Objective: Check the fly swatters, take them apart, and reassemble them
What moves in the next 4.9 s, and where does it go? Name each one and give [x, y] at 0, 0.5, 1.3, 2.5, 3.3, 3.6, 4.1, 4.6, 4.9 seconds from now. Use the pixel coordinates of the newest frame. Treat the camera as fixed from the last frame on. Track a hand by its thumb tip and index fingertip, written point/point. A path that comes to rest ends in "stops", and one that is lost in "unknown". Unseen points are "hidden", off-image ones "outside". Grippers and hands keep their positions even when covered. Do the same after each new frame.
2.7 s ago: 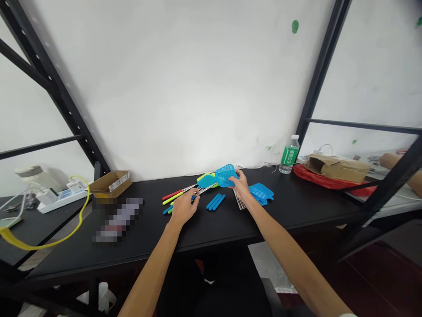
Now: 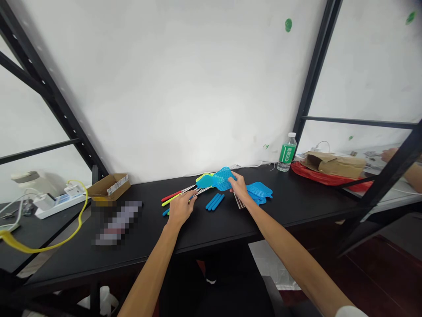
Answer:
blue fly swatter head: [224, 179] [223, 179] [228, 177] [210, 181] stops
metal swatter shaft with blue grip: [198, 194] [198, 193] [200, 192] [189, 194] [185, 202] hidden hidden hidden hidden
blue handle grip: [212, 201] [212, 201] [212, 201] [212, 201] [212, 201] [210, 199] [207, 196] [202, 192] [202, 191]
thin metal rod: hidden hidden hidden hidden hidden hidden [237, 186] [231, 184] [227, 180]
left hand: [195, 197]/[196, 193] [194, 196]/[195, 193] [196, 196]/[197, 193] [187, 196]/[188, 196] [207, 206]/[206, 208] [202, 204]/[202, 205] [200, 200]/[200, 198] [198, 196]/[200, 190] [196, 195]/[198, 190]
right hand: [229, 178]/[225, 173] [228, 179]/[223, 175] [234, 175]/[232, 170] [237, 177]/[234, 175] [233, 189]/[235, 189] [233, 189]/[235, 189] [235, 174]/[233, 179] [236, 169]/[233, 176] [235, 169]/[234, 175]

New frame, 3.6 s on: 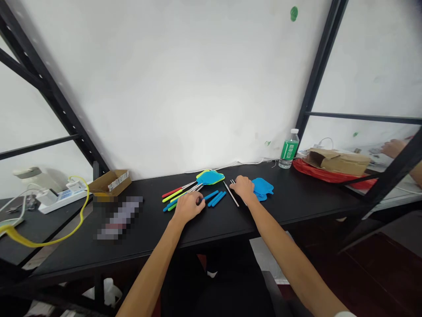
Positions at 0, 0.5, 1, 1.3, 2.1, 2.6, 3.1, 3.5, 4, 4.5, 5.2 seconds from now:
blue handle grip: [210, 195] [207, 192] [202, 188] [202, 188] [199, 188] [199, 188] [198, 187] [198, 188] [198, 188] [198, 188] [202, 188]
thin metal rod: hidden [238, 183] [231, 181] [227, 177] [235, 183] [238, 185] [234, 184] [231, 174] [226, 174] stops
left hand: [202, 200]/[202, 201] [200, 197]/[200, 195] [198, 192]/[200, 187] stops
right hand: [233, 186]/[235, 185] [235, 170]/[234, 176] [236, 165]/[234, 172] [236, 165]/[234, 172] [245, 164]/[243, 170] [247, 167]/[247, 177] [242, 165]/[241, 172] [243, 163]/[236, 169] [237, 164]/[234, 171] [236, 164]/[232, 172] [232, 166]/[229, 174]

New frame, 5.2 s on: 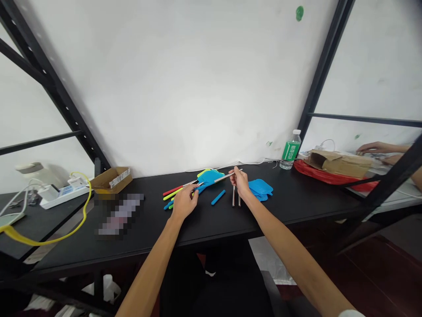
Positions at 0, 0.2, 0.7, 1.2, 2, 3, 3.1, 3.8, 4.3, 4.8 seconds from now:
thin metal rod: [228, 175] [227, 175] [225, 176] [225, 176] [223, 177] [225, 177] [225, 177] [224, 178] [214, 184] [209, 179]
right hand: [234, 166]/[230, 174] [233, 166]/[229, 174] [231, 168]/[226, 175] [228, 169]/[223, 176] [227, 170]/[222, 176] [228, 170]/[223, 177] [228, 170]/[223, 176] [227, 170]/[221, 177] [219, 176]/[215, 182] [242, 174]/[243, 175]

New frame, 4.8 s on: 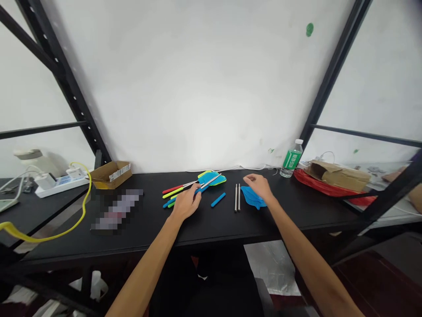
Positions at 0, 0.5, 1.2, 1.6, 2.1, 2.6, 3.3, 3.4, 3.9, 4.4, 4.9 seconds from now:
blue fly swatter head: [253, 195] [253, 195] [246, 179] [228, 178] [235, 173] [235, 173] [236, 173] [236, 173] [237, 175] stops
right hand: [244, 178]/[244, 179] [251, 193]/[259, 176] [244, 178]/[252, 171] [231, 172]/[234, 171] [236, 175]/[239, 167] [239, 174]/[240, 166] [240, 173]/[240, 167] [241, 173]/[241, 167] [243, 171]/[241, 167] [241, 172]/[240, 167] [239, 172]/[239, 167]

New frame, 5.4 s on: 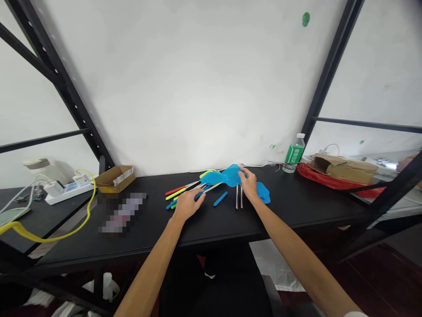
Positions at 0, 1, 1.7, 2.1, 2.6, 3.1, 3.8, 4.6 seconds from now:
thin metal rod: [212, 187] [211, 186] [210, 187] [210, 186] [209, 186] [209, 186] [199, 187] [200, 186]
blue fly swatter head: [231, 175] [231, 175] [229, 176] [228, 176] [228, 176] [227, 175] [213, 177] [209, 177]
left hand: [204, 194]/[204, 191] [205, 193]/[205, 191] [203, 193]/[204, 189] [202, 193]/[203, 189] [202, 192]/[202, 190] [201, 192]/[201, 188] [191, 190]/[191, 188] [205, 196]/[204, 193]
right hand: [240, 171]/[238, 167] [239, 172]/[238, 165] [237, 174]/[236, 168] [236, 175]/[235, 168] [235, 177]/[234, 169] [234, 176]/[234, 168] [236, 179]/[233, 178] [231, 187]/[238, 187]

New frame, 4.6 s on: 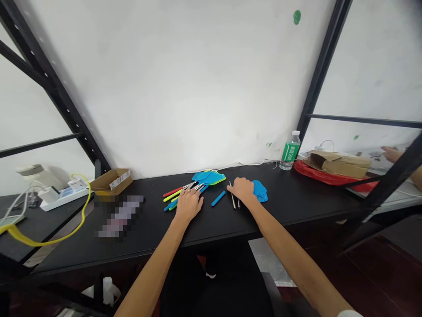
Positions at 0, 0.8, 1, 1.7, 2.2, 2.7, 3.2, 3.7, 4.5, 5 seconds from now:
blue handle grip: [203, 189] [205, 193] [207, 194] [206, 198] [206, 196] [205, 193] stops
thin metal rod: [232, 195] [227, 197] [228, 196] [227, 185] [230, 177] stops
right hand: [229, 186]/[236, 186] [228, 188]/[233, 188] [228, 188]/[233, 188] [230, 177]/[232, 184] [236, 173]/[236, 176] [236, 172]/[236, 174] [236, 173]/[234, 174] [233, 173]/[231, 175] stops

